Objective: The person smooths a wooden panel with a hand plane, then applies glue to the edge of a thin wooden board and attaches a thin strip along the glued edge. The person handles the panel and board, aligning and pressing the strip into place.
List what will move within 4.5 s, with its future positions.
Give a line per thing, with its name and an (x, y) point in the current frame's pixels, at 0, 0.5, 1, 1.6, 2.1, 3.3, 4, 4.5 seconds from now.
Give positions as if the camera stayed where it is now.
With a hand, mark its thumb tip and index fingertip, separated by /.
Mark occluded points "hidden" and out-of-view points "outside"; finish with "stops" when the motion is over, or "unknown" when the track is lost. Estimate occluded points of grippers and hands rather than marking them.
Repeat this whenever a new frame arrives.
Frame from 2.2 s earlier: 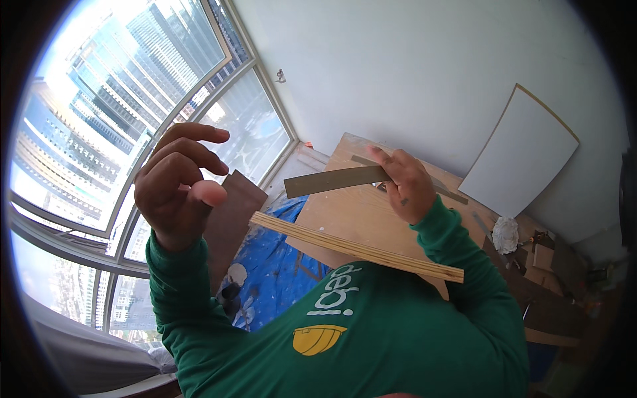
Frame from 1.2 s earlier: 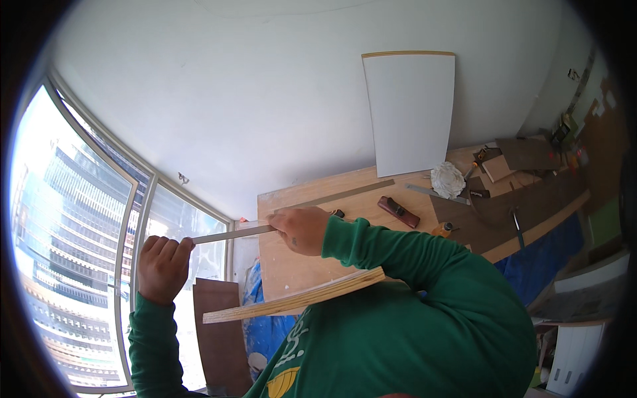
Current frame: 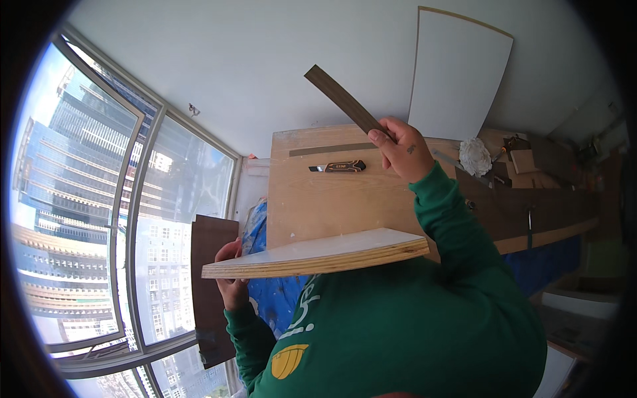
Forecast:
long olive-brown edging strip: (376, 129) (507, 147) (482, 158) (472, 110) (378, 142) hidden (373, 159) (373, 159)
brown wood-grain plywood panel: (318, 254) (318, 235) (324, 223) (308, 230) (301, 229) (298, 112) (319, 72) (324, 66)
left hand: (244, 276)/(230, 244) (242, 250)/(237, 234) (232, 236)/(229, 221) (214, 246)/(217, 235) (216, 249)/(214, 238) (212, 126)/(219, 121) (268, 50)/(266, 54) (275, 37)/(271, 46)
right hand: (370, 130)/(374, 136) (509, 121)/(497, 121) (504, 148)/(493, 152) (491, 116)/(481, 106) (397, 136)/(390, 138) (382, 130)/(382, 118) (374, 69)/(376, 66) (368, 63)/(381, 62)

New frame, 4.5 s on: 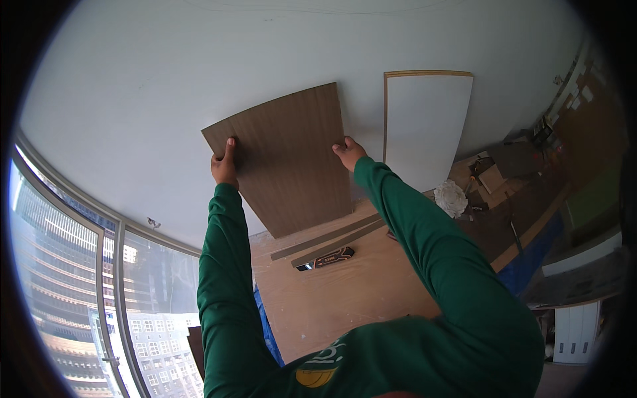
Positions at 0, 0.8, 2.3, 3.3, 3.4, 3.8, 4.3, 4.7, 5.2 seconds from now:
white-faced plywood panel: (425, 131) (425, 131) (420, 130) (474, 142) (471, 157) (376, 318) (356, 359) (322, 386) (314, 376)
left hand: (231, 139)/(226, 147) (335, 281)/(340, 289) (413, 181)/(406, 190) (441, 142)/(412, 126) (423, 179)/(385, 154) outside/(244, 389) (289, 368)/(284, 338) (312, 347)/(319, 340) outside
right hand: (333, 145)/(343, 138) (420, 312)/(421, 311) (454, 88)/(451, 92) (516, 129)/(511, 119) (524, 145)/(518, 133) (496, 293)/(500, 271) (387, 377)/(391, 368) (320, 374)/(318, 365) (299, 367)/(296, 357)

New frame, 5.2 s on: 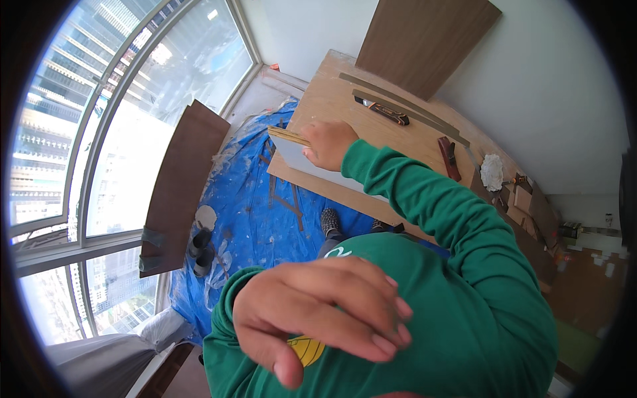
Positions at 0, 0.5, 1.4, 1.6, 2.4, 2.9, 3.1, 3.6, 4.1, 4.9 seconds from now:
white-faced plywood panel: (323, 164) (372, 174) (436, 202) (438, 202) (424, 194) (425, 197) (438, 200) stops
curved dark brown edging strip: hidden hidden (488, 215) (480, 221) (527, 194) (445, 192) (450, 192) (435, 179) (425, 177) (433, 185)
left hand: (290, 367)/(369, 342) outside (421, 213)/(426, 204) (422, 215)/(427, 205) (405, 205)/(417, 191) (410, 198)/(424, 183) (425, 187)/(449, 171) (417, 171)/(429, 154) (380, 165)/(391, 142) (359, 184)/(363, 165)
right hand: (308, 152)/(313, 141) (408, 189)/(414, 180) (491, 215)/(490, 215) (481, 228)/(484, 223) (526, 203)/(532, 198) (434, 192)/(438, 183) (432, 191)/(437, 181) (438, 190)/(447, 177) (449, 194)/(457, 184) (476, 192)/(487, 187)

